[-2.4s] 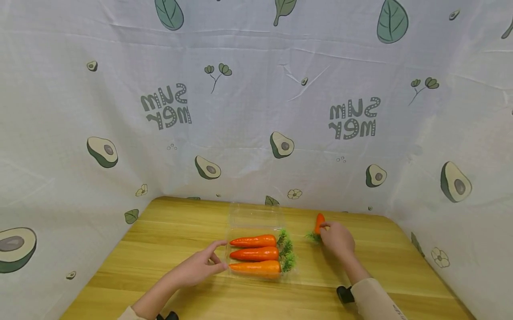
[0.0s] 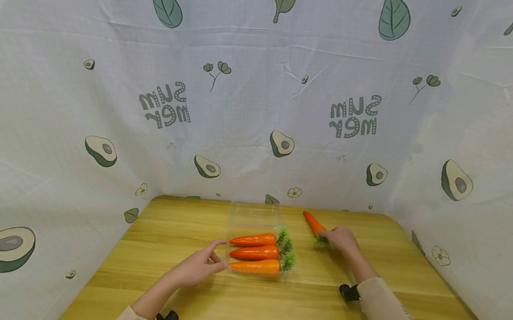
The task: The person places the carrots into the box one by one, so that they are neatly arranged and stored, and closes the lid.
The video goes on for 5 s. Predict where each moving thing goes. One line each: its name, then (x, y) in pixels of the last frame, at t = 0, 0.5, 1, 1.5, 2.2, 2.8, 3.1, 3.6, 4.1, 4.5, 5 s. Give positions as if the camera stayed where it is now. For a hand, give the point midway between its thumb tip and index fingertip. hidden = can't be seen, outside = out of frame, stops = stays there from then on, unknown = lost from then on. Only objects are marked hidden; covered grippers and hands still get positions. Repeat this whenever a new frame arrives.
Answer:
orange toy carrot with green leaves: (315, 226) (316, 226) (315, 225) (313, 222) (309, 220) (305, 221) (302, 223) (296, 225) (290, 230) (283, 235) (273, 239)
right hand: (335, 240) (337, 239) (334, 238) (332, 234) (329, 231) (325, 231) (323, 231) (320, 234) (314, 237) (309, 241) (301, 242)

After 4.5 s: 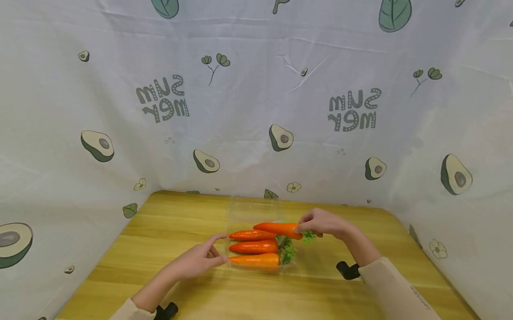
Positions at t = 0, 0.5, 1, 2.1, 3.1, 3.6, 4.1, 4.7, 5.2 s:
orange toy carrot with green leaves: (282, 229) (273, 234) (267, 236) (262, 236) (262, 235) stops
right hand: (308, 235) (301, 237) (295, 238) (285, 239) (280, 231) (281, 236) (278, 235) (275, 235) (278, 225)

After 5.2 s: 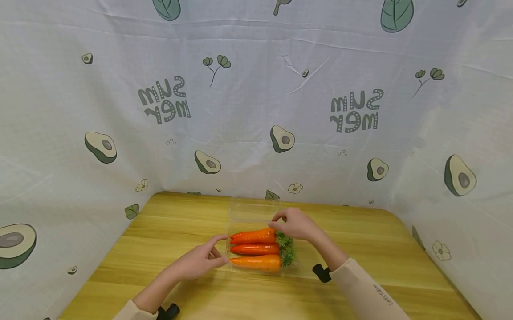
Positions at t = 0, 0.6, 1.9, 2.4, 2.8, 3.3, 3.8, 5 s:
left hand: (238, 249) (237, 234) (239, 223) (240, 220) (239, 219) (240, 218) (241, 214) (237, 206)
right hand: (279, 226) (294, 215) (298, 218) (295, 219) (295, 220) (296, 220) (297, 220) (303, 215)

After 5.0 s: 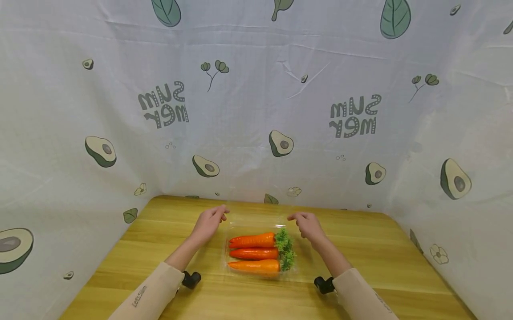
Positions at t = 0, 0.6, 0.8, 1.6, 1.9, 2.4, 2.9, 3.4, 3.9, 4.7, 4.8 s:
clear plastic box with hinged lid: (260, 236) (259, 239) (260, 241) (259, 247) stops
left hand: (236, 210) (234, 212) (234, 215) (235, 224) (237, 230) (236, 238) (235, 245) (234, 261) (234, 267) stops
right hand: (301, 219) (302, 220) (302, 221) (302, 229) (301, 232) (301, 239) (303, 246) (304, 252) (306, 267) (307, 272) (307, 272)

